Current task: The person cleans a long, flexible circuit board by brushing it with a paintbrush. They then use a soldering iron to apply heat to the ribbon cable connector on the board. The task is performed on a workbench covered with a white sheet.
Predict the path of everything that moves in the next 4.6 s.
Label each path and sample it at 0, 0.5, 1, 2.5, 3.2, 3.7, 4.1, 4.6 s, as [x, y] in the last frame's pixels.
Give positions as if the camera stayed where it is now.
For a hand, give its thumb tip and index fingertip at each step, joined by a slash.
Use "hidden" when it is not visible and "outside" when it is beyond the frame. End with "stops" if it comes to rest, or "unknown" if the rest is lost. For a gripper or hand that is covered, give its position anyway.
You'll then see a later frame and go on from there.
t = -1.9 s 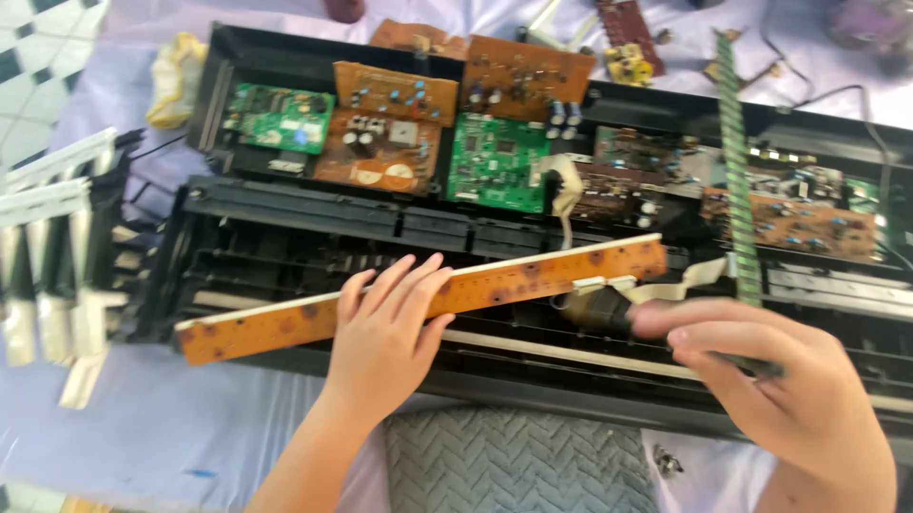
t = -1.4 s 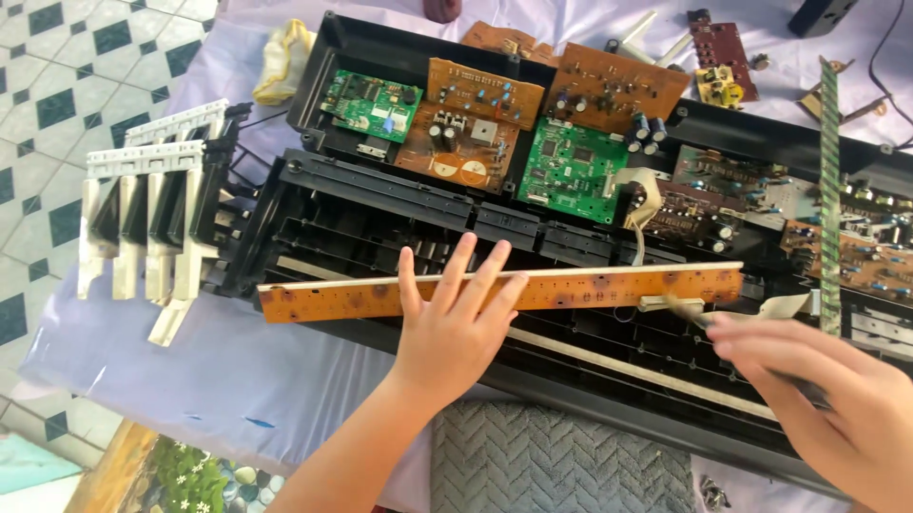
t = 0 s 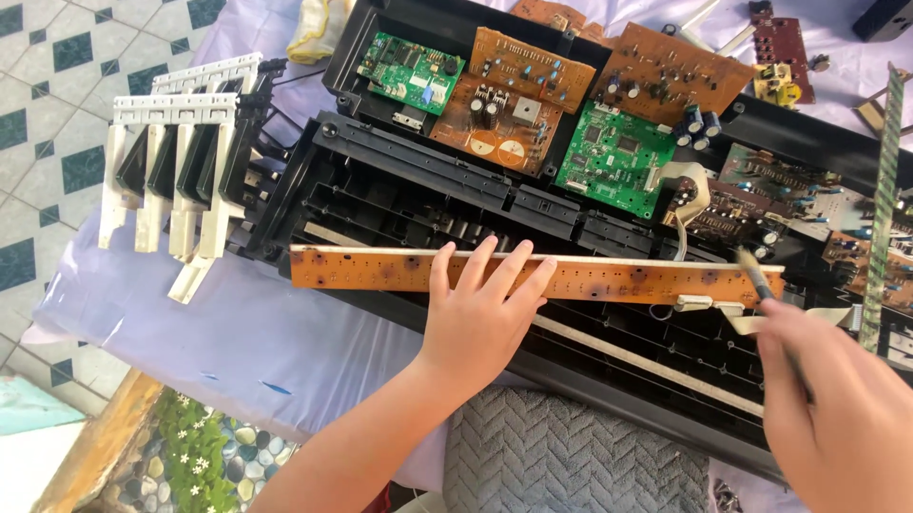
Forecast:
long circuit board, bright green with orange back: [539, 278] [527, 276] [542, 280] [538, 294] [539, 297] [545, 301] [539, 298] [532, 299]
black-handled paintbrush: [773, 311] [719, 309] [596, 340] [595, 320] [492, 390] [594, 371] [385, 389] [871, 334]
left hand: [537, 295]/[546, 256] [535, 296]/[537, 248] [528, 285]/[549, 251] [294, 299]/[298, 290] [288, 312]/[289, 301] [286, 323]/[279, 312] [284, 325]/[276, 316] [269, 332]/[264, 321]
right hand: [772, 340]/[766, 330] [737, 366]/[725, 329] [614, 411]/[589, 377] [608, 336]/[601, 307] [521, 447]/[496, 416] [589, 396]/[597, 386] [386, 460]/[374, 445] [873, 350]/[867, 338]

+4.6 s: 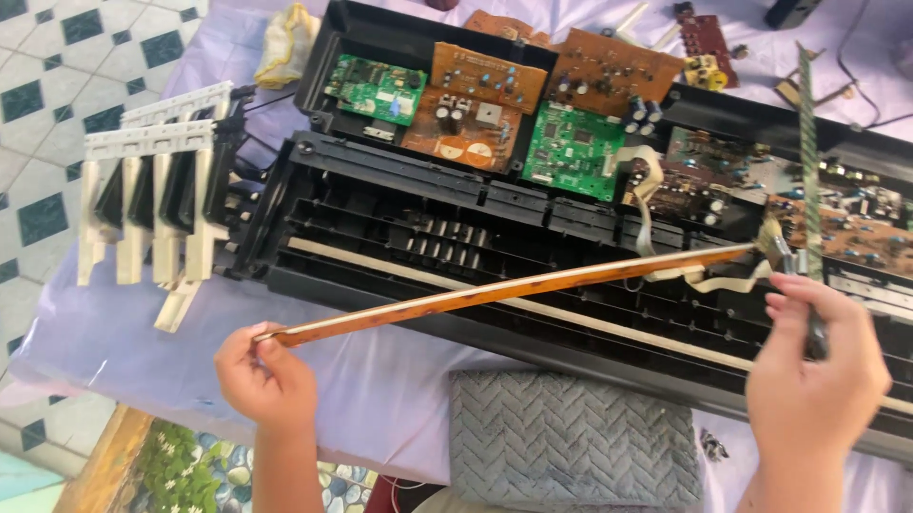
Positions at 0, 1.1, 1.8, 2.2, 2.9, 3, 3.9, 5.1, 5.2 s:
long circuit board, bright green with orange back: [511, 289] [506, 296] [528, 316] [543, 320] [535, 316] [537, 315] [539, 317] [523, 313] [527, 320]
black-handled paintbrush: [793, 282] [699, 365] [722, 322] [691, 331] [755, 358] [697, 369] [575, 381] [346, 346] [337, 365]
left hand: [263, 339]/[258, 330] [268, 328]/[261, 327] [311, 329]/[321, 341] [366, 356]/[339, 311] [341, 327]/[334, 305] [341, 325]/[332, 304] [344, 327]/[333, 306] [288, 308]/[298, 288] [287, 316]/[297, 293]
right hand: [797, 296]/[790, 286] [745, 405]/[747, 380] [670, 340]/[662, 307] [638, 351]/[636, 332] [732, 379]/[715, 367] [677, 395]/[655, 378] [612, 405]/[579, 409] [339, 404]/[323, 369] [378, 415]/[335, 406]

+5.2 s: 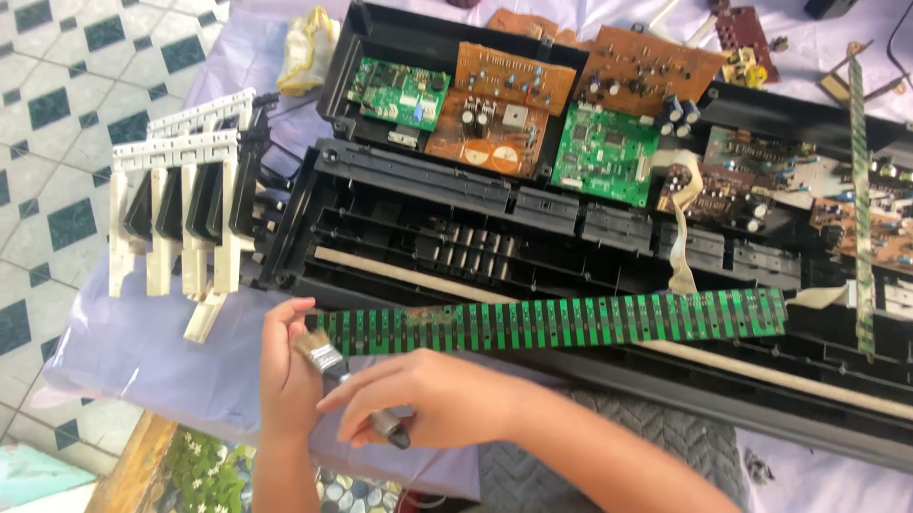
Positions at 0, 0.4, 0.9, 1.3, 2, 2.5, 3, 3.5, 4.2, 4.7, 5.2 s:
long circuit board, bright green with orange back: [548, 323] [544, 317] [535, 317] [524, 317] [515, 313] [512, 313] [496, 308] [484, 303] [475, 304] [476, 301] [551, 324]
shorter olive-green striped circuit board: [862, 204] [862, 204] [862, 204] [862, 204] [862, 204] [862, 204] [862, 204] [866, 194] [886, 207] [894, 235] outside
black-handled paintbrush: [354, 388] [399, 360] [783, 335] [564, 446] [669, 423] [725, 382] outside outside [912, 387] stops
left hand: [300, 330]/[310, 305] [292, 326]/[303, 304] [300, 333]/[310, 308] [291, 333]/[299, 308] [295, 333]/[306, 308] [293, 332]/[304, 309] [282, 322]/[288, 302] [271, 319]/[276, 299] [264, 317]/[267, 302] [273, 316]/[275, 303] [528, 335]/[542, 324]
right hand: [399, 437]/[354, 434] [406, 394]/[375, 380] [794, 325]/[782, 291] [565, 491]/[551, 469] [665, 483]/[657, 476] [689, 433]/[685, 421] outside [907, 309]/outside [834, 319]/outside [852, 330]/[888, 345] [872, 334]/[904, 342]

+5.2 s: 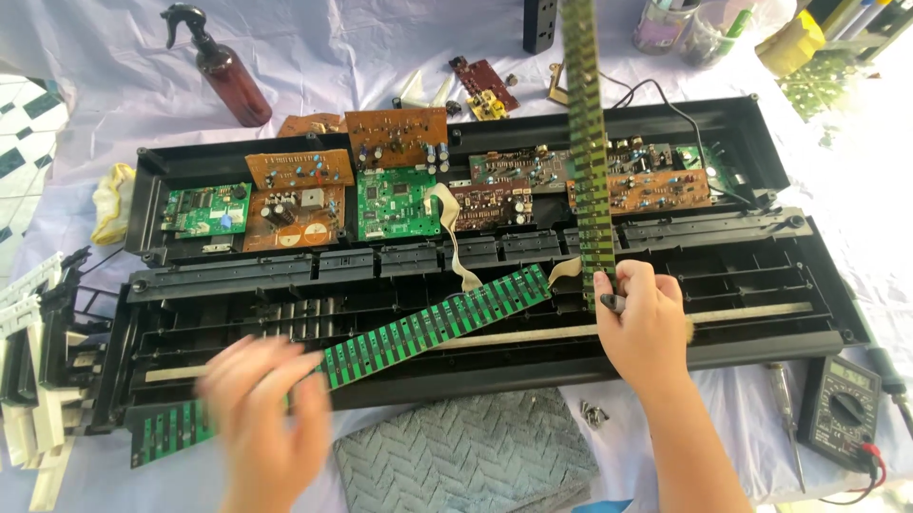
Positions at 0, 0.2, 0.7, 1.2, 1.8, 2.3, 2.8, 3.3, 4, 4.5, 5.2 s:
shorter olive-green striped circuit board: [588, 150] [565, 145] [477, 185] [460, 235] [458, 246] [444, 269] [455, 300] [462, 320] [456, 311] [453, 304] [457, 311]
black-handled paintbrush: [635, 312] [632, 319] [612, 325] [641, 302] [672, 310] [668, 309] [657, 313] [653, 310] [634, 384] [367, 422] [397, 403]
left hand: [314, 374]/[312, 360] [469, 295]/[477, 256] [505, 229]/[499, 176] [486, 235]/[497, 223] [484, 238]/[494, 224] [373, 268]/[395, 234] [196, 355]/[289, 306] [257, 350]/[335, 324] [269, 334]/[338, 285] [265, 334]/[357, 296] [272, 337]/[361, 300]
right hand: [602, 279]/[617, 277] [595, 282]/[606, 288] [580, 303]/[584, 299] [595, 285]/[603, 274] [583, 294]/[589, 267] [583, 295]/[585, 268] [583, 291]/[583, 263] [582, 290]/[578, 264] [708, 383]/[681, 382] outside/[379, 499] [423, 482]/[403, 463]

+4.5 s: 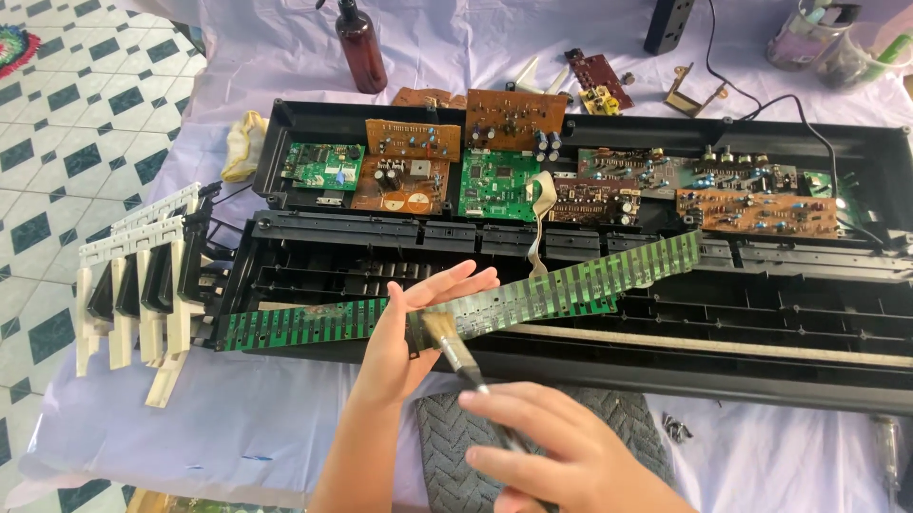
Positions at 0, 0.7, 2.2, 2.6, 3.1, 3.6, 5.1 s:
black-handled paintbrush: [476, 382] [507, 371] [498, 420] [512, 412] [502, 403] [544, 365] [575, 350]
left hand: [390, 283]/[472, 265] [395, 287]/[472, 269] [429, 284]/[467, 273] [429, 282]/[462, 270] [434, 284]/[463, 269] [435, 283]/[465, 280] [440, 286]/[459, 286]
right hand: [485, 505]/[479, 455] [530, 449]/[504, 428] [551, 464]/[529, 470] [541, 456]/[532, 465] [530, 466]/[527, 466] [553, 439]/[550, 436] [594, 392]/[582, 406]

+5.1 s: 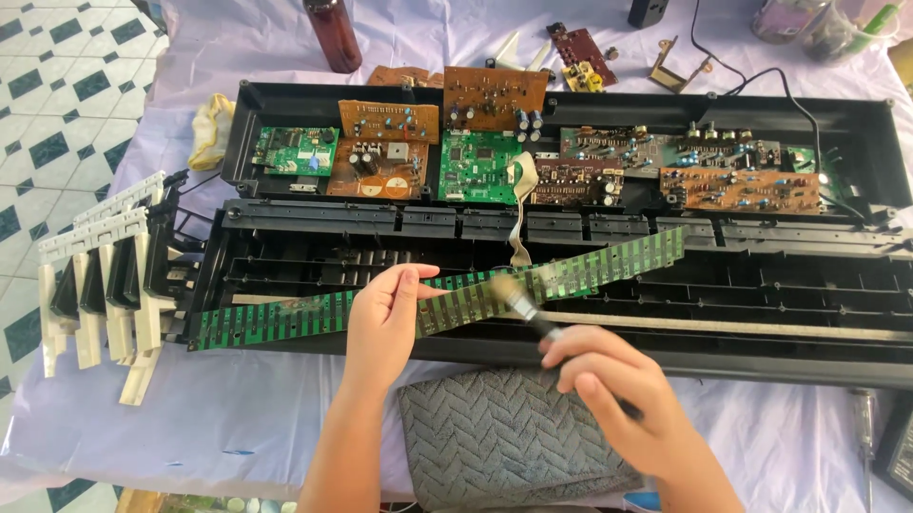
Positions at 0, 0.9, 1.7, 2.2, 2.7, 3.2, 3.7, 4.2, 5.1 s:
black-handled paintbrush: [553, 338] [536, 400] [550, 355] [573, 331] [587, 327] [584, 351] stops
right hand: [572, 381]/[561, 395] [607, 425]/[591, 452] [551, 416]/[560, 432] [592, 395]/[575, 404] [608, 374]/[597, 403] [642, 372]/[614, 408] [660, 359]/[627, 395] [670, 362]/[625, 394] [664, 362]/[619, 397]

